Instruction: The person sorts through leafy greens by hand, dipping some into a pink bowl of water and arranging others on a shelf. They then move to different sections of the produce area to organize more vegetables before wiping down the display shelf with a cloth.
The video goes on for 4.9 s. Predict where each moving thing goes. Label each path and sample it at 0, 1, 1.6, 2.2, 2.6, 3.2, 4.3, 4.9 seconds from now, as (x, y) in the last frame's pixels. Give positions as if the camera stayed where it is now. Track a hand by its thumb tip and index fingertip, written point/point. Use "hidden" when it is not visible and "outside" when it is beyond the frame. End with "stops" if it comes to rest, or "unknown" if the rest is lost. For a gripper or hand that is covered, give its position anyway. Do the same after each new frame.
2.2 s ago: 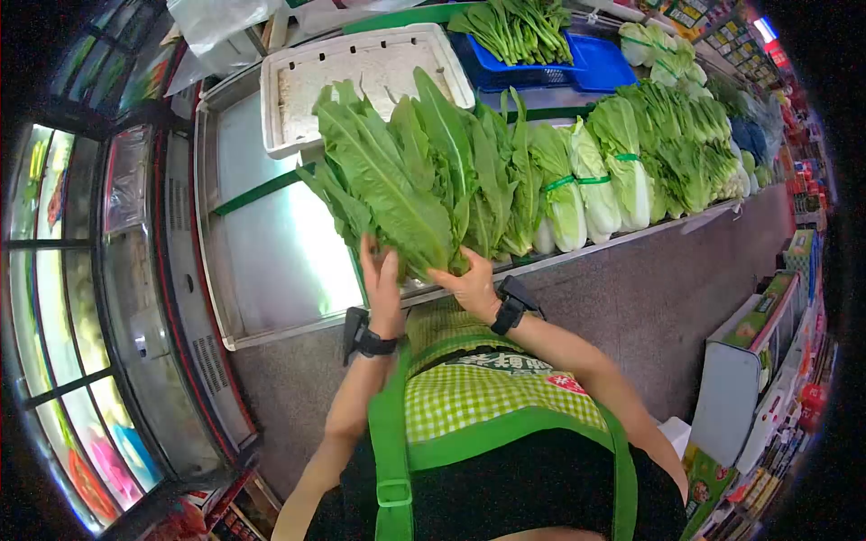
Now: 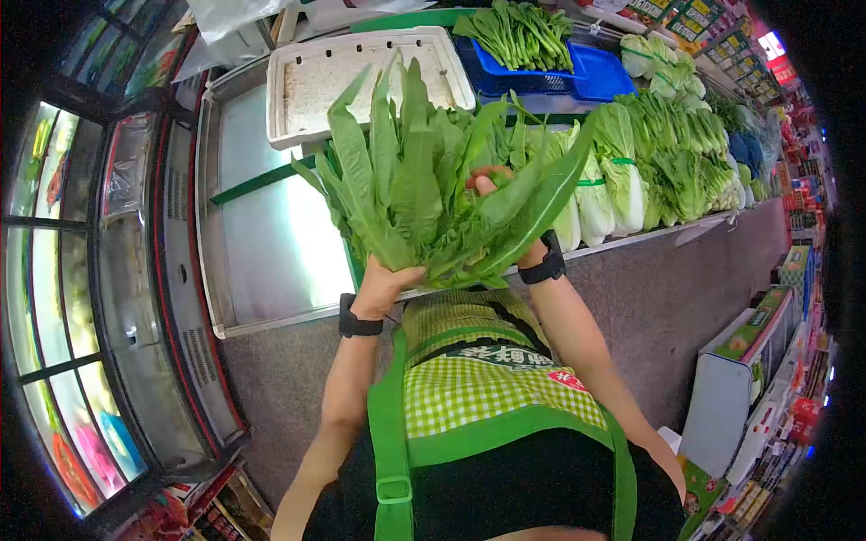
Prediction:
long-leaf lettuce head: (392, 183) (375, 198) (308, 190) (366, 194) (365, 196) (361, 203) (368, 212) (504, 235)
long-leaf lettuce head: (476, 146) (476, 146) (476, 146) (476, 146) (462, 177) (441, 190) stops
single long lettuce leaf: (544, 200) (481, 219) (589, 201) (501, 220) (478, 195) hidden (556, 256) (657, 326)
left hand: (422, 266)/(414, 239) (382, 249)/(388, 225) (327, 228)/(322, 205) (399, 242)/(370, 232) (396, 243)/(375, 237) (395, 251)/(369, 241) (348, 250)/(328, 251) (611, 276)/(609, 265)
right hand: (477, 185)/(473, 173) (533, 186)/(524, 186) (634, 212)/(629, 207) (480, 238)/(489, 233) (455, 252)/(497, 209) (445, 264)/(474, 218) (548, 244)/(547, 244) (659, 318)/(650, 316)

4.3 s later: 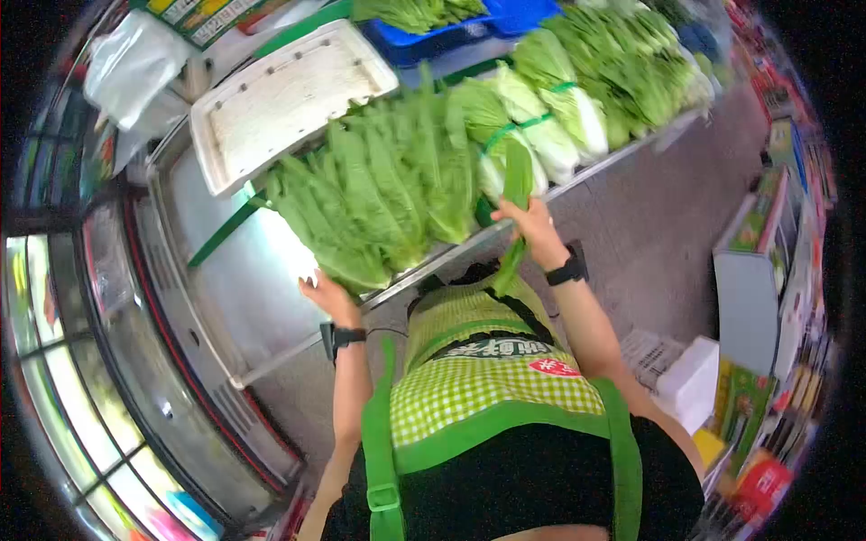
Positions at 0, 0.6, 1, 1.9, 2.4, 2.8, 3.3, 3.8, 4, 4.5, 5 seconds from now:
long-leaf lettuce head: (322, 227) (445, 210) (445, 210) hidden hidden hidden hidden hidden hidden hidden hidden
single long lettuce leaf: (516, 210) (653, 246) (685, 295) (720, 276) (753, 187) (758, 200) (769, 112) hidden hidden hidden hidden
left hand: (315, 270)/(300, 277) (578, 214)/(574, 202) (694, 228)/(692, 223) (757, 175)/(756, 175) (757, 137)/(756, 137) (766, 118)/(765, 118) (756, 97)/(755, 97) (739, 76)/(738, 78) (733, 78)/(733, 80) (726, 74)/(723, 79) (734, 70)/(728, 69)
right hand: (502, 201)/(504, 200) (652, 237)/(642, 238) (686, 287)/(682, 295) (721, 272)/(718, 278) (752, 186)/(753, 190) (757, 196)/(757, 200) (769, 111)/(769, 113) (740, 70)/(738, 71) (735, 76)/(734, 77) (728, 78)/(725, 79) (729, 77)/(726, 77)

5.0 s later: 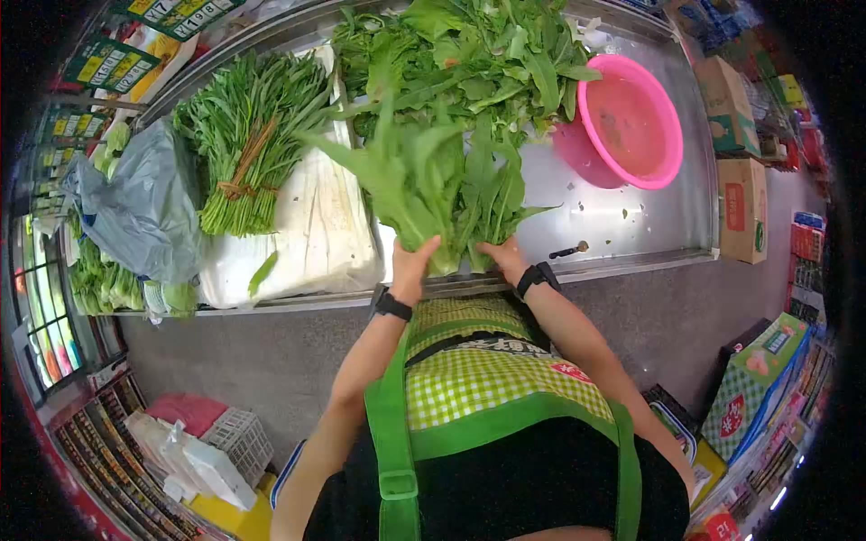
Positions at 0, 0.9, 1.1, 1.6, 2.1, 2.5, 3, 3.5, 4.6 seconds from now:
bunch of long-leaf lettuce: (436, 189) (438, 200) (437, 192) (435, 191) (436, 195) (443, 193) (446, 187) (510, 190) (695, 104)
single long lettuce leaf: hidden hidden hidden (478, 217) (526, 161) (500, 52) (500, 52) hidden hidden
left hand: (437, 240)/(414, 230) (420, 236)/(426, 253) (427, 235)/(428, 244) (437, 241)/(418, 243) (429, 239)/(418, 246) (403, 217)/(405, 226) (429, 202)/(426, 197) (494, 221)/(487, 198) (701, 140)/(684, 110)
right hand: (480, 243)/(496, 238) (446, 270)/(458, 263) (438, 265)/(450, 263) (450, 268)/(459, 264) (477, 234)/(478, 222) (509, 225)/(521, 243) (462, 221)/(484, 208) (532, 239)/(543, 205) (717, 147)/(718, 127)

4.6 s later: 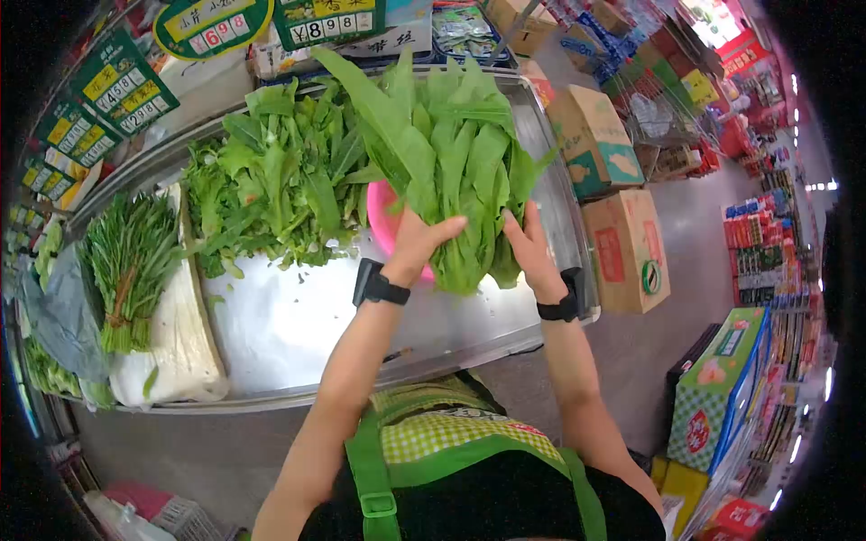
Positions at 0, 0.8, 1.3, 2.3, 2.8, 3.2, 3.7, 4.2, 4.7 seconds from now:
bunch of long-leaf lettuce: (453, 176) (479, 210) (460, 170) (424, 212) (470, 222) (476, 210) (444, 147) (435, 160) (458, 174)
left hand: (462, 222)/(448, 188) (464, 206)/(484, 213) (463, 185)/(482, 168) (427, 250)/(443, 235) (433, 236)/(462, 229) (481, 221)/(476, 214) (472, 195)/(460, 178) (457, 202)/(445, 187) (434, 173)/(456, 174)
right hand: (503, 217)/(516, 186) (513, 186)/(511, 169) (443, 160)/(451, 133) (382, 206)/(381, 207) (517, 212)/(494, 188) (516, 223)/(504, 195) (484, 199)/(469, 167) (468, 207)/(463, 178) (502, 154)/(485, 132)

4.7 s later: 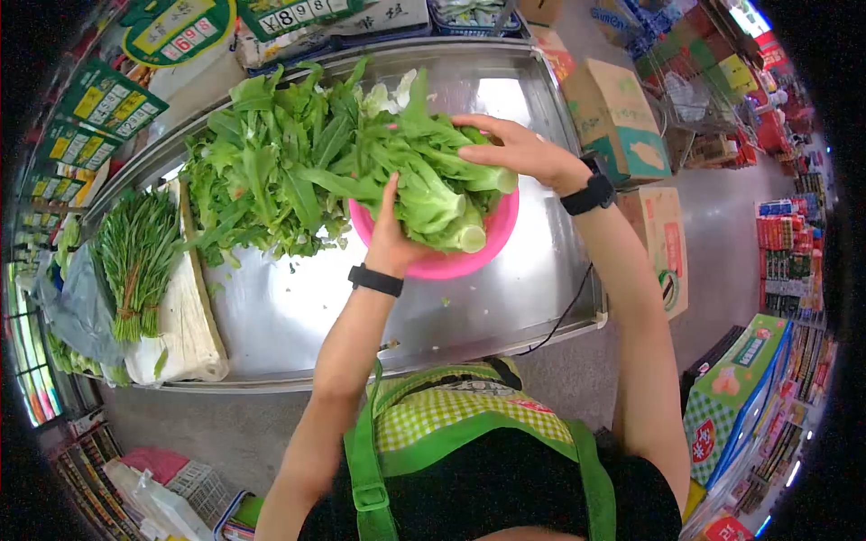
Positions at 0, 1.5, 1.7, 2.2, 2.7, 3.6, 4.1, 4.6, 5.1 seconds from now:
bunch of long-leaf lettuce: (419, 176) (390, 248) (251, 291) (231, 297) (225, 312) (224, 319) (230, 345) (179, 398) (155, 490)
left hand: (394, 175)/(427, 171) (364, 253)/(421, 239) (233, 303)/(272, 276) (245, 313)/(272, 300) (238, 328)/(267, 309) (237, 339)/(263, 323) (224, 355)/(247, 338) (177, 398)/(189, 382) (163, 492)/(160, 476)
right hand: (465, 155)/(452, 124) (436, 224)/(424, 192) (287, 287)/(276, 243) (252, 302)/(249, 271) (246, 314)/(239, 283) (246, 321)/(240, 290) (224, 337)/(219, 307) (159, 401)/(153, 371) (156, 500)/(143, 480)

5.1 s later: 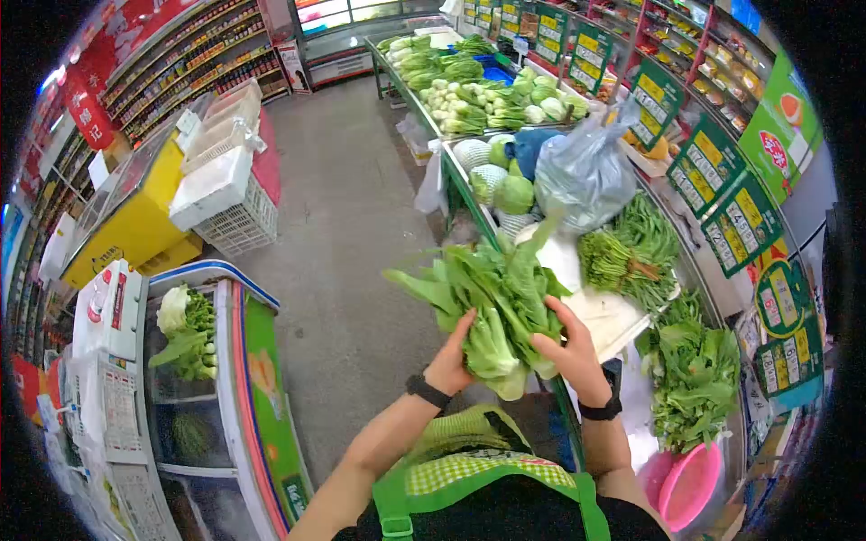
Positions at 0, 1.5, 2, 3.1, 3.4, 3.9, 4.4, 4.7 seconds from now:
bunch of long-leaf lettuce: (494, 304) (294, 100) (287, 81) (373, 8) (399, 12) (398, 36) stops
left hand: (474, 311)/(501, 312) (285, 110)/(296, 112) (279, 88)/(286, 92) (369, 9)/(374, 12) (394, 13)/(399, 14) (393, 31)/(396, 35) (394, 34)/(396, 36) (386, 37)/(392, 33)
right hand: (536, 339)/(545, 302) (300, 96)/(307, 93) (294, 76)/(296, 75) (370, 14)/(380, 10) (388, 20)/(399, 19) (388, 42)/(396, 49) stops

